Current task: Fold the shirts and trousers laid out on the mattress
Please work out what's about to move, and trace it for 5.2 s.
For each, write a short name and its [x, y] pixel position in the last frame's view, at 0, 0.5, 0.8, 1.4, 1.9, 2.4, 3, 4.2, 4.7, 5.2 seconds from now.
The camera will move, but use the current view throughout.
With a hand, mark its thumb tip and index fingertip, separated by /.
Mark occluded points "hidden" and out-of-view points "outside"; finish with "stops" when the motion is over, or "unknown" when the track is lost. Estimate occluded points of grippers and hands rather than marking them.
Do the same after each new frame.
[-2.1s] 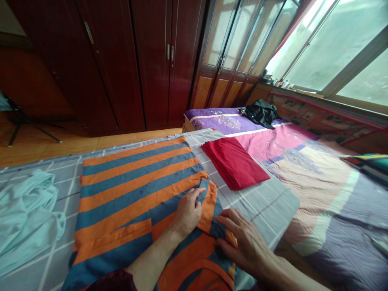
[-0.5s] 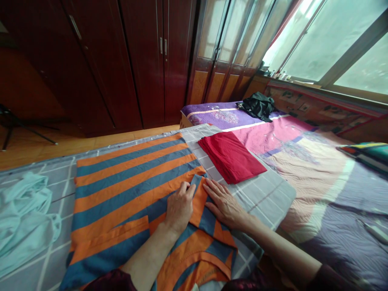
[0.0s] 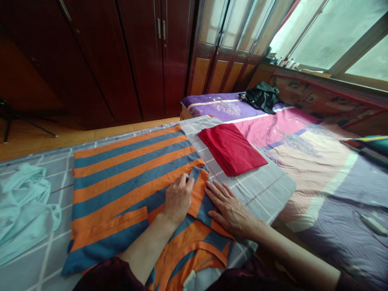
orange and blue striped T-shirt: [144, 198] [148, 197] [155, 198] [167, 201] [170, 194] [170, 190] [165, 184] [170, 196] [167, 192] [168, 191]
left hand: [188, 186]/[195, 179] [192, 188]/[199, 179] [195, 189]/[200, 178] outside/[138, 270] [75, 290]/[85, 267] [71, 251]/[67, 253] [78, 251]/[73, 257] outside [142, 273]/[145, 279] [146, 266]/[141, 271]
right hand: [208, 213]/[203, 189] [214, 225]/[205, 203] [230, 262]/[211, 236] [190, 248]/[173, 250] [158, 238]/[147, 243] [158, 233]/[145, 240] [154, 224]/[142, 222] [170, 240]/[165, 233] [213, 251]/[193, 266] [213, 245]/[206, 257]

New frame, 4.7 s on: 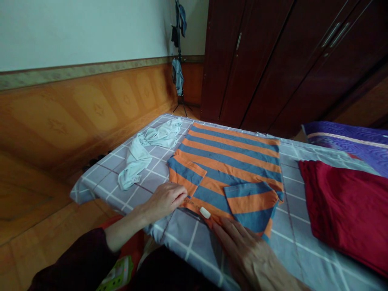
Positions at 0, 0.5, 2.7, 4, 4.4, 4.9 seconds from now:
orange and blue striped T-shirt: [227, 171] [228, 172] [220, 194] [214, 171] [206, 166] [205, 164]
left hand: [186, 194]/[184, 200] [189, 194]/[185, 195] [175, 207]/[187, 193] [171, 162]/[168, 163] [168, 165]/[173, 160] [167, 165]/[170, 166]
right hand: [231, 248]/[211, 229] [235, 243]/[222, 241] unknown

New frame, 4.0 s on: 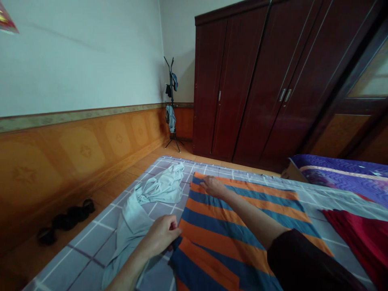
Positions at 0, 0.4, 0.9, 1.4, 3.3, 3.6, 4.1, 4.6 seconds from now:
orange and blue striped T-shirt: [236, 238] [222, 229] [220, 226] [231, 228] [234, 242] [242, 250] outside outside
left hand: [178, 230]/[175, 233] [176, 236]/[180, 225] [174, 236]/[177, 237] [172, 237]/[180, 231] unknown
right hand: [201, 185]/[202, 183] [193, 173]/[195, 170] [193, 172]/[195, 169] [186, 195]/[188, 182] [280, 206]/[286, 197] [290, 222]/[294, 208] [330, 278]/[324, 246] unknown

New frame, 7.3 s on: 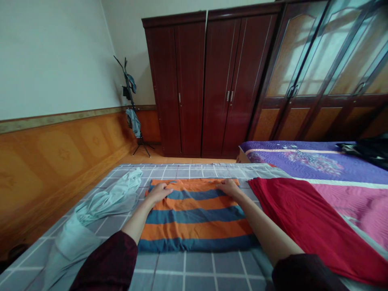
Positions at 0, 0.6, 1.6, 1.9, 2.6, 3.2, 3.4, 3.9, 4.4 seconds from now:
orange and blue striped T-shirt: [195, 214] [194, 214] [195, 214] [196, 213] [195, 231] [193, 227] [194, 227] [194, 230] [195, 231]
left hand: [173, 187]/[170, 192] [170, 183]/[171, 180] [123, 257]/[134, 253] [129, 248]/[139, 246] [103, 269]/[117, 273] [149, 259]/[150, 230] [171, 243]/[174, 219] [187, 223]/[185, 202] [187, 223]/[186, 203]
right hand: [215, 183]/[219, 188] [219, 182]/[220, 178] [262, 244]/[246, 239] [260, 235]/[248, 234] [280, 262]/[260, 253] [234, 248]/[232, 221] [216, 250]/[213, 223] [227, 210]/[229, 197] [226, 188]/[226, 192]

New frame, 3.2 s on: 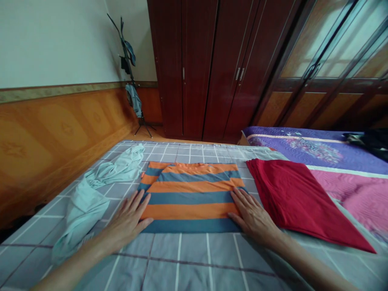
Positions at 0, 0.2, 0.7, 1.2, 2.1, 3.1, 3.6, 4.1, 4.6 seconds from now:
left hand: [152, 216]/[153, 195] [171, 206]/[175, 188] [186, 193]/[185, 176] [186, 192]/[186, 177] [168, 170]/[170, 164] [150, 189]/[144, 196] [148, 197]/[137, 203] [139, 205]/[126, 210] [166, 206]/[165, 184]
right hand: [226, 213]/[227, 193] [210, 214]/[209, 193] [223, 184]/[226, 174] [224, 167]/[224, 170] [176, 195]/[173, 180] [173, 160]/[172, 163] [171, 161]/[171, 164] [171, 162]/[171, 164] [161, 172]/[161, 161]

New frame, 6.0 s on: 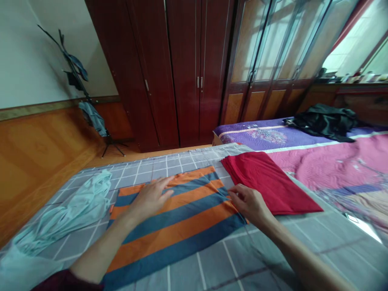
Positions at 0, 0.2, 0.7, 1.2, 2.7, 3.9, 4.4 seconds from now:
left hand: [172, 190]/[176, 178] [194, 170]/[197, 167] [207, 178]/[208, 180] [208, 179]/[209, 181] [202, 172]/[202, 174] [195, 185]/[193, 172] [179, 194]/[177, 183]
right hand: [230, 192]/[228, 196] [234, 199]/[235, 206] [241, 207]/[240, 211] [242, 208]/[243, 212] [237, 206]/[237, 211] [220, 225]/[220, 196] [191, 199]/[186, 185]

